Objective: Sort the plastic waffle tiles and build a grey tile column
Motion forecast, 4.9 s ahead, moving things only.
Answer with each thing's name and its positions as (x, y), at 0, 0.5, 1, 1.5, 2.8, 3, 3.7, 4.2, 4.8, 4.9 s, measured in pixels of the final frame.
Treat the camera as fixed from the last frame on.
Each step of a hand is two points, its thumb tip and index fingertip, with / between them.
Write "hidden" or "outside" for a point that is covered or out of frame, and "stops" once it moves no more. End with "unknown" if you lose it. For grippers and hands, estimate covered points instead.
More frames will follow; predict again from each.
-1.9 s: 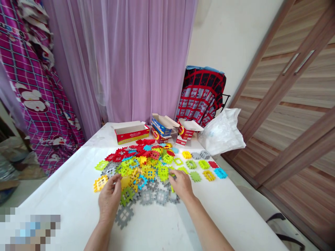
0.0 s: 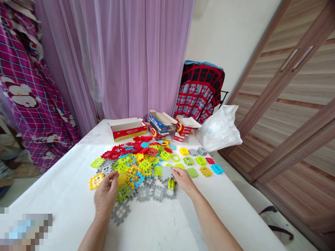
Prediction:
solid grey waffle tile: (166, 173) (163, 176) (163, 177) (194, 151) stops
right hand: (171, 170)/(167, 172) (165, 181)/(163, 176) (164, 184)/(164, 175) (194, 155)/(198, 151) (192, 152)/(197, 150) (197, 150)/(199, 151) (198, 163)/(197, 155) (199, 163)/(197, 156) (195, 161)/(194, 156) (193, 167)/(191, 162)

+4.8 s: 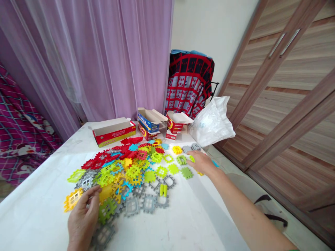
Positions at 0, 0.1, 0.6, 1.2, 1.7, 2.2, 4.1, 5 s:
grey lattice waffle tile: (132, 206) (132, 206) (132, 206) (132, 206) hidden hidden (146, 198) (160, 208)
solid grey waffle tile: hidden hidden hidden hidden hidden hidden (176, 209) (170, 221)
green window waffle tile: (107, 210) (107, 210) (107, 210) (112, 214) hidden hidden (101, 211) (101, 211)
left hand: (98, 193)/(99, 189) (98, 193)/(99, 189) (95, 194)/(97, 188) (115, 225)/(118, 212) (130, 219)/(131, 210) (133, 222)/(130, 215) (139, 195)/(141, 192) (157, 208)/(155, 198)
right hand: (188, 160)/(187, 155) (186, 167)/(184, 162) (176, 203)/(169, 202) (174, 202)/(168, 202) (172, 203)/(167, 203) (172, 206)/(167, 206) (179, 203)/(176, 204) (163, 219)/(164, 200)

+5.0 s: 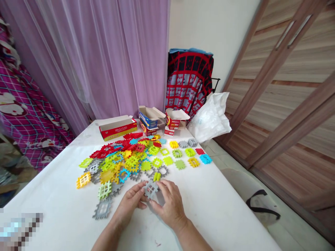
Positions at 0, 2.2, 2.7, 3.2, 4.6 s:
grey lattice waffle tile: (151, 189) (194, 141) stops
left hand: (148, 187)/(149, 182) (136, 179)/(138, 176) (136, 179)/(137, 176) (128, 176)/(129, 173) (125, 175)/(125, 173)
right hand: (153, 198)/(155, 183) (193, 143)/(199, 142) (193, 143)/(198, 142) (184, 156)/(183, 152) (192, 145)/(190, 138)

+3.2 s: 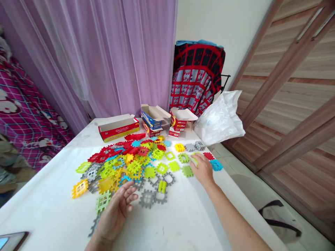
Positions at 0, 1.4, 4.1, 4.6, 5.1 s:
right hand: (192, 161)/(190, 157) (199, 148)/(196, 140) (200, 147)/(202, 144) (198, 147)/(202, 140) (199, 147)/(202, 140)

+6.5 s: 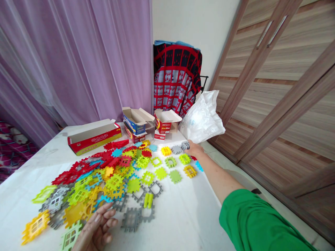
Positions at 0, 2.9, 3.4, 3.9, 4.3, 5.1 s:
right hand: (185, 151)/(188, 141) (190, 150)/(182, 144) (192, 148)/(182, 140) (183, 177)/(175, 175) (177, 199)/(169, 197) (177, 203)/(172, 199)

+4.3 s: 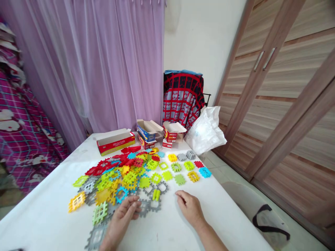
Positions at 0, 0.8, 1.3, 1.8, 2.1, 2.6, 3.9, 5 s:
solid grey waffle tile: hidden hidden hidden hidden hidden hidden (164, 208) (185, 153)
green window waffle tile: (100, 213) (100, 213) (94, 211) (91, 213) stops
left hand: (137, 202)/(139, 199) (114, 220)/(119, 212) (113, 215)/(103, 205) (116, 214)/(110, 207) (122, 209)/(113, 205) (136, 208)/(130, 195) (163, 218)/(160, 199) unknown
right hand: (181, 196)/(174, 195) (181, 200)/(177, 198) (181, 200)/(176, 199) (181, 200)/(176, 198) (181, 201)/(176, 199) (179, 201)/(175, 199) (168, 218)/(161, 198) (186, 160)/(181, 152)

